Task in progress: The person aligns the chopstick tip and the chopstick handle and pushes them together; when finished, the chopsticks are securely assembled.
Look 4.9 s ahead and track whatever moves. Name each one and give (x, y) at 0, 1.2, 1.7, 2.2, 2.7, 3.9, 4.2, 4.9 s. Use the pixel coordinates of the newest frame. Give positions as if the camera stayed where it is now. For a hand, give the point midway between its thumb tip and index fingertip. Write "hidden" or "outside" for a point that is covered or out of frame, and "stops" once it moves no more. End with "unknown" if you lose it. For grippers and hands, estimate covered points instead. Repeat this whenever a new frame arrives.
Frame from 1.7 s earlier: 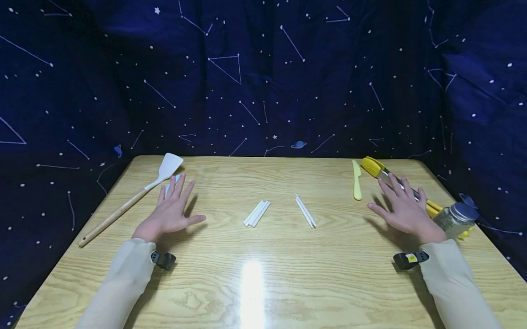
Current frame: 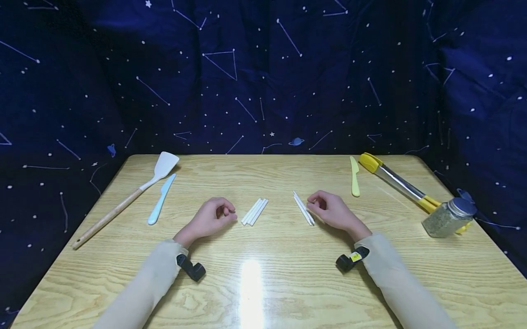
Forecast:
white chopstick handle: (251, 210) (251, 210) (252, 210) (253, 208) (262, 238) (259, 236) (256, 222) (250, 205)
white chopstick tip: hidden (301, 204) (301, 202) (302, 201) (303, 199) (306, 198) (314, 190) (311, 195)
left hand: (240, 214) (250, 220) (250, 220) (247, 216) (255, 222) (253, 233) (250, 223) (244, 210)
right hand: (313, 203) (311, 207) (312, 206) (312, 204) (313, 203) (314, 200) (318, 193) (316, 193)

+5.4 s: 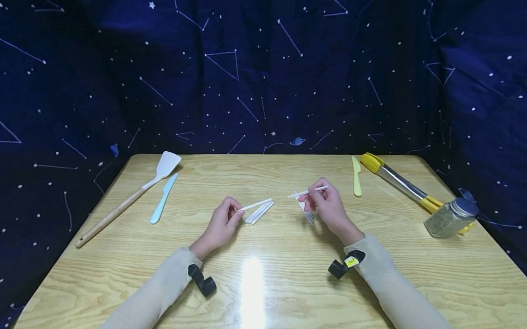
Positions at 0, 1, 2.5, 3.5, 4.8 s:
white chopstick handle: (254, 206) (261, 210) (265, 215) (273, 245) (261, 254)
white chopstick tip: (309, 192) (299, 198) (301, 200) (292, 208) (268, 209)
left hand: (248, 210) (253, 216) (259, 221) (282, 231) (272, 232)
right hand: (315, 190) (305, 197) (303, 199) (296, 205) (300, 200)

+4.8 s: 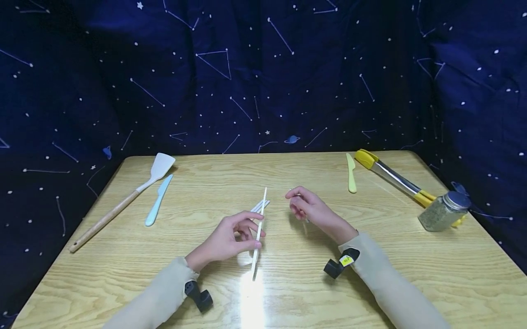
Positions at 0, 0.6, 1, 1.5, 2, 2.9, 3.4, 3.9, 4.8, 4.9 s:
white chopstick handle: (256, 253) (217, 227) (209, 225) (203, 226) (194, 225) (194, 220) stops
white chopstick tip: (263, 208) (218, 192) (211, 194) (207, 199) (201, 199) stops
white chopstick handle: (252, 210) (252, 210) (252, 210) (252, 210) (252, 210) (252, 210) (252, 210) (252, 208) (252, 195) (252, 195)
white chopstick tip: hidden hidden hidden (298, 200) (297, 200) (296, 196) (297, 186) (300, 181) (306, 180) (307, 179)
left hand: (267, 231) (225, 211) (220, 211) (214, 214) (206, 210) (242, 215) (248, 219) (247, 218) (243, 203) (244, 202)
right hand: (295, 198) (308, 200) (307, 200) (305, 204) (305, 203) (305, 201) (306, 193) (308, 190) (306, 183) (306, 182)

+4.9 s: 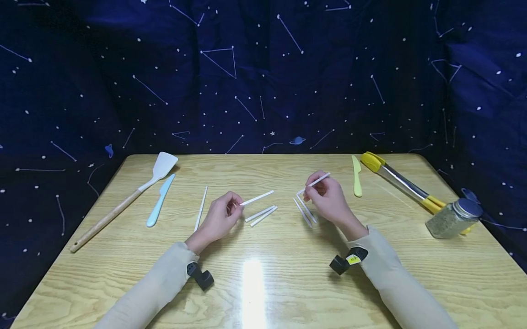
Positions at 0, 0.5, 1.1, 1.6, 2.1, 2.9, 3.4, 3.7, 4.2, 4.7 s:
white chopstick handle: (257, 198) (258, 194) (264, 199) (265, 201) (265, 202) (267, 207) (270, 212) (270, 211) (270, 211) (276, 210)
white chopstick tip: (314, 183) (317, 183) (310, 187) (307, 190) (307, 191) (307, 194) (309, 195) (308, 194) (308, 196) (307, 188)
left hand: (248, 205) (249, 201) (254, 206) (255, 207) (255, 208) (257, 214) (261, 218) (262, 219) (261, 220) (267, 223)
right hand: (313, 186) (315, 185) (308, 189) (305, 193) (305, 194) (306, 198) (307, 200) (308, 198) (305, 199) (306, 192)

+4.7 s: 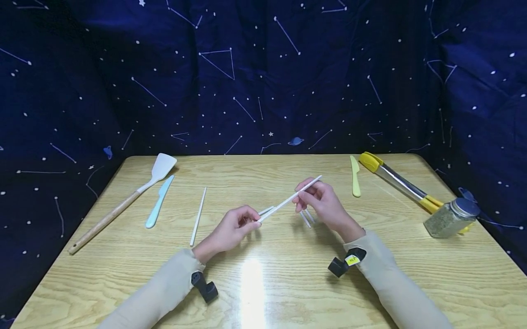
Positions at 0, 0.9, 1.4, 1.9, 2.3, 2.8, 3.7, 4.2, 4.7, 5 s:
white chopstick handle: (274, 210) (271, 247) (271, 254) (267, 246) (255, 238) (238, 232) (228, 235) (221, 231) (211, 229) (205, 228)
white chopstick tip: (306, 187) (290, 207) (283, 211) (274, 204) (259, 196) (240, 195) (234, 204) (227, 202) (215, 200) (210, 199)
white chopstick tip: (306, 210) (306, 210) (306, 210) (306, 210) (306, 210) (306, 210) (303, 208) (313, 198) (324, 191) (329, 191)
left hand: (265, 223) (280, 235) (281, 242) (277, 235) (263, 225) (246, 222) (238, 226) (230, 223) (219, 220) (213, 219)
right hand: (304, 191) (293, 201) (284, 206) (292, 199) (307, 198) (313, 204) (313, 211) (319, 202) (326, 193) (330, 191)

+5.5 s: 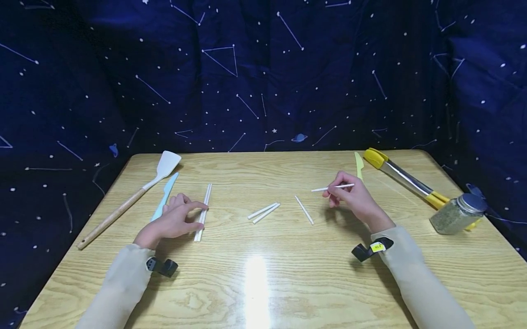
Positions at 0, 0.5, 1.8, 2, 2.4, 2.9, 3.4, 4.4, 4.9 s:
white chopstick handle: (263, 210) (263, 210) (263, 210) (262, 211) (259, 208) (265, 202) (273, 205) (279, 215) (281, 212)
white chopstick tip: (333, 187) (333, 188) (330, 191) (330, 191) (330, 192) (329, 193) (321, 196) (319, 203) (321, 200)
left hand: (212, 216) (219, 207) (259, 219) (258, 219) (252, 213) (255, 208) (264, 212) (268, 217) (270, 218)
right hand: (334, 188) (334, 189) (332, 193) (331, 193) (331, 194) (329, 194) (322, 198) (320, 206) (321, 203)

